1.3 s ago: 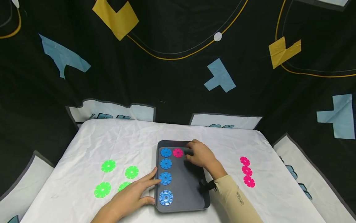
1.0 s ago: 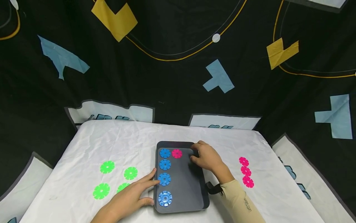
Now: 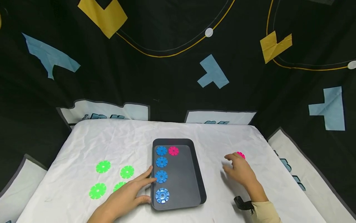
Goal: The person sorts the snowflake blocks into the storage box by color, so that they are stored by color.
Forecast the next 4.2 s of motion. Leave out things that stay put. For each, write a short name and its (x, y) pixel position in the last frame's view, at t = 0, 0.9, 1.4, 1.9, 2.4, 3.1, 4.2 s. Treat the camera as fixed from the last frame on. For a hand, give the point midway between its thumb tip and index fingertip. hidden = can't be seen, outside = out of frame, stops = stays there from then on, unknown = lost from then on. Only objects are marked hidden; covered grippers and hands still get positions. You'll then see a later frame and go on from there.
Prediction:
pink snowflake block: (244, 176) (245, 176) (243, 175) (233, 170) (219, 162) (197, 155) (172, 160)
right hand: (219, 161) (239, 177) (239, 177) (227, 169) (214, 162) (193, 154) (170, 163)

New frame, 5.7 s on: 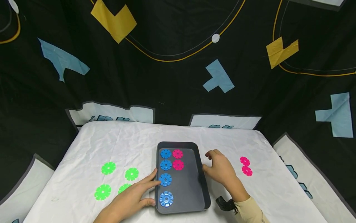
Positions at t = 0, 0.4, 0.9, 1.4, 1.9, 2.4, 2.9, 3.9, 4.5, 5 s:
pink snowflake block: (247, 171) (247, 171) (247, 171) (247, 171) (246, 169) (239, 168) (228, 162) (202, 162) (184, 171) (179, 177)
right hand: (200, 160) (214, 162) (233, 166) (240, 170) (242, 171) (235, 168) (223, 161) (196, 162) (179, 171) (173, 177)

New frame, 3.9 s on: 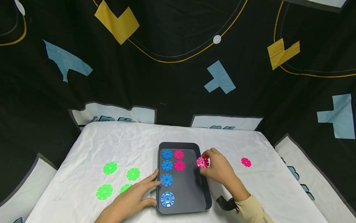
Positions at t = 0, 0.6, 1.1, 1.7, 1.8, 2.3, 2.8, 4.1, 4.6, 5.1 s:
pink snowflake block: (203, 162) (185, 172) (180, 178) stops
right hand: (197, 162) (181, 172) (174, 177) (179, 173) (182, 171) (193, 166) (214, 161) (238, 162) stops

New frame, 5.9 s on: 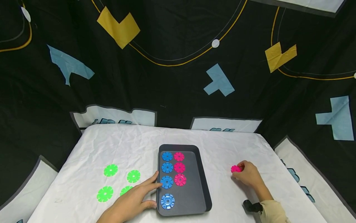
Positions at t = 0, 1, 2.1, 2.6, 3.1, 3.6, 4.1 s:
pink snowflake block: (236, 169) (214, 169) (184, 191) (182, 197) stops
right hand: (231, 169) (209, 168) (179, 191) (177, 197) (180, 188) (197, 166) (198, 168)

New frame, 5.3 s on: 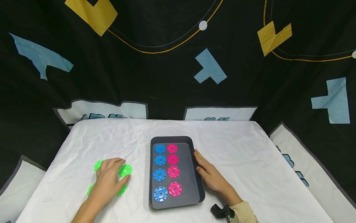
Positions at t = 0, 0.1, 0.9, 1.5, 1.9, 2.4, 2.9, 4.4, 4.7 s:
green snowflake block: (125, 170) (125, 170) (126, 172) (128, 170) (134, 166) (149, 155) (172, 145) (184, 148) (184, 148)
left hand: (124, 168) (123, 169) (126, 170) (128, 169) (133, 165) (148, 154) (171, 145) (181, 148) (180, 148)

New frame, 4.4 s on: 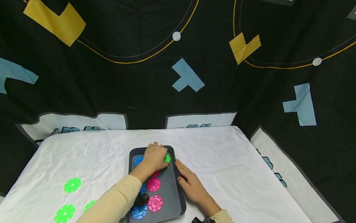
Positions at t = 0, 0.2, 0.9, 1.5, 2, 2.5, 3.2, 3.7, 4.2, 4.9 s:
green snowflake block: (72, 185) (72, 185) (72, 185) (72, 185) (72, 185) (72, 185) (85, 178) (112, 166) (139, 158) (163, 160)
left hand: (163, 158) (162, 158) (148, 153) (103, 162) (72, 180) (72, 184) (85, 177) (110, 165) (136, 157) (158, 161)

